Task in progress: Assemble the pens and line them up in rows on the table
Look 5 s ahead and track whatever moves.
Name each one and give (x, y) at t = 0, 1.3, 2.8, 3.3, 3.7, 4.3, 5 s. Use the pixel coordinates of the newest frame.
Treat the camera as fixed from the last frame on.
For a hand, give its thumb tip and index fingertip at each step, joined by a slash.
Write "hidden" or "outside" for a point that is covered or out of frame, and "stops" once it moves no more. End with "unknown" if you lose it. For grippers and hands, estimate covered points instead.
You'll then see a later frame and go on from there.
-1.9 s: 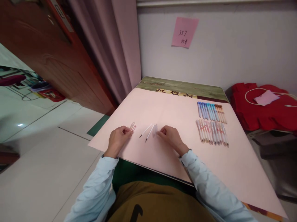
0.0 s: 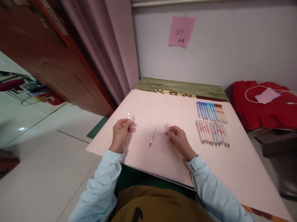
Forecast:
pink patterned pen barrel: (129, 117) (146, 108) (156, 106) (156, 106) (155, 106) (160, 107) (164, 106)
white pen refill: (135, 122) (135, 120) (165, 110) (165, 110) (164, 109) (168, 110) (177, 114)
translucent grey pen grip: (167, 128) (181, 123) (174, 122) (173, 123) (172, 123) (172, 123) (176, 121)
left hand: (133, 120)/(131, 120) (152, 112)/(151, 110) (165, 107)/(160, 111) (164, 106)/(160, 110) (164, 107)/(160, 111) (168, 108)/(164, 111) (168, 108)/(168, 110)
right hand: (168, 133)/(168, 132) (179, 124)/(178, 126) (177, 125)/(174, 127) (175, 124)/(172, 125) (175, 125)/(171, 126) (173, 125)/(171, 125) (175, 123)/(175, 123)

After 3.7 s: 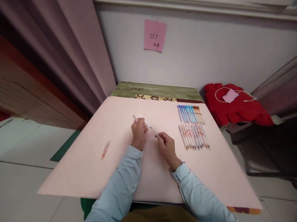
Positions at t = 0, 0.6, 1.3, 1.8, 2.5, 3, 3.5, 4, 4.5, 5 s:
pink patterned pen barrel: (135, 119) (141, 119) (144, 118) (141, 118) (149, 121) stops
white pen refill: (146, 122) (150, 122) (160, 125) (151, 128) (155, 125) (155, 124) (155, 124) (156, 124) stops
left hand: (146, 119)/(141, 123) (150, 120)/(146, 124) (150, 120)/(150, 122) (144, 119)/(145, 120) (155, 121)/(154, 123) (155, 122)/(154, 122) (155, 122)/(153, 122) (155, 122)/(154, 122) stops
right hand: (159, 137)/(156, 138) (157, 137)/(155, 137) (158, 135)/(159, 135) (158, 138)/(156, 139) (163, 134)/(165, 133) (164, 132)/(162, 134) (162, 133)/(161, 136) (162, 133)/(161, 135) (163, 133)/(160, 138) (165, 132)/(160, 140)

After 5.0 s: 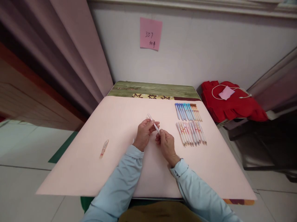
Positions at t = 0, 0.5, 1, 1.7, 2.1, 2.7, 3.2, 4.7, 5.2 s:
pink patterned pen barrel: (149, 119) (150, 120) (148, 121) (176, 129) stops
white pen refill: hidden hidden hidden (134, 149) (134, 149) (134, 149) (136, 147) (142, 141) (143, 139)
translucent grey pen grip: (158, 130) (157, 130) (156, 132) (180, 140) stops
translucent grey pen grip: hidden hidden hidden (136, 144) (136, 144) (136, 143) (148, 140) (144, 150) (145, 146)
left hand: (154, 121)/(153, 122) (155, 121)/(154, 122) (155, 122)/(154, 122) (165, 132)/(163, 133) (112, 140)/(111, 140) (115, 155)/(113, 156) (132, 156)/(130, 159) (120, 141)/(119, 140) (110, 152)/(105, 155)
right hand: (162, 130)/(158, 138) (160, 130)/(158, 137) (162, 129)/(160, 135) (164, 138)/(159, 142) (154, 140)/(154, 143) (134, 149)/(138, 152) (148, 145)/(148, 146) (144, 154)/(145, 152) (145, 152)/(146, 149)

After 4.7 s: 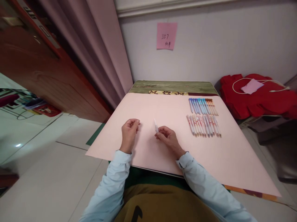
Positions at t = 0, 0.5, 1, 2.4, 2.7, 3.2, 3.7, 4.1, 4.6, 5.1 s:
pink patterned pen barrel: hidden (129, 130) (160, 106) (163, 107) stops
white pen refill: (156, 126) (157, 124) (171, 113) (167, 109) stops
translucent grey pen grip: (157, 131) (158, 129) (172, 118) stops
left hand: (139, 121)/(138, 122) (131, 133)/(127, 134) (162, 106)/(161, 108) (167, 105)/(166, 106) stops
right hand: (157, 134)/(158, 133) (158, 132)/(159, 131) (171, 118)/(172, 118) (173, 114)/(172, 116) (171, 115)/(171, 116) (172, 114)/(170, 118) (171, 114)/(171, 117) (171, 115)/(170, 118) (172, 114)/(171, 117) (170, 115)/(171, 117)

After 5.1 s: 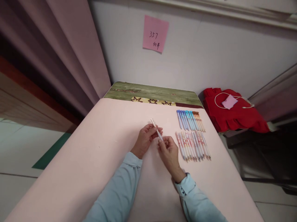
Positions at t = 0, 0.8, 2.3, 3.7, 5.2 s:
pink patterned pen barrel: (151, 124) (149, 123) (176, 139) stops
translucent grey pen grip: (161, 138) (159, 136) (180, 155) stops
left hand: (157, 128)/(156, 127) (153, 125)/(153, 126) (173, 145)/(172, 139) (178, 151)/(180, 144) (98, 148)/(96, 151)
right hand: (160, 140)/(161, 141) (167, 139)/(161, 138) (148, 171)/(153, 175) (139, 175)/(149, 177) (147, 156)/(153, 165)

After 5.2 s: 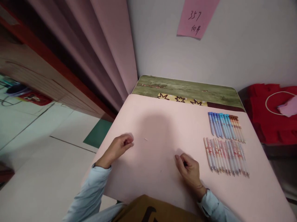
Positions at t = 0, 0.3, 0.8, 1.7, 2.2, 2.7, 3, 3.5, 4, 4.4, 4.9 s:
left hand: (133, 143)/(131, 144) (132, 144)/(132, 146) (146, 140)/(150, 139) (167, 117)/(168, 117) (164, 121)/(165, 116) (163, 119)/(165, 114) (165, 119)/(167, 114) (172, 141)/(173, 138) (216, 158)/(212, 149) (207, 147)/(211, 122) (185, 132)/(190, 105)
right hand: (177, 158)/(182, 167) (177, 158)/(183, 168) (180, 157)/(185, 167) (180, 154)/(182, 162) (179, 154)/(181, 162) (177, 155)/(178, 161) (177, 154)/(179, 160) (227, 160)/(219, 160) (249, 161)/(247, 160) (245, 153)/(271, 139) (222, 134)/(240, 110)

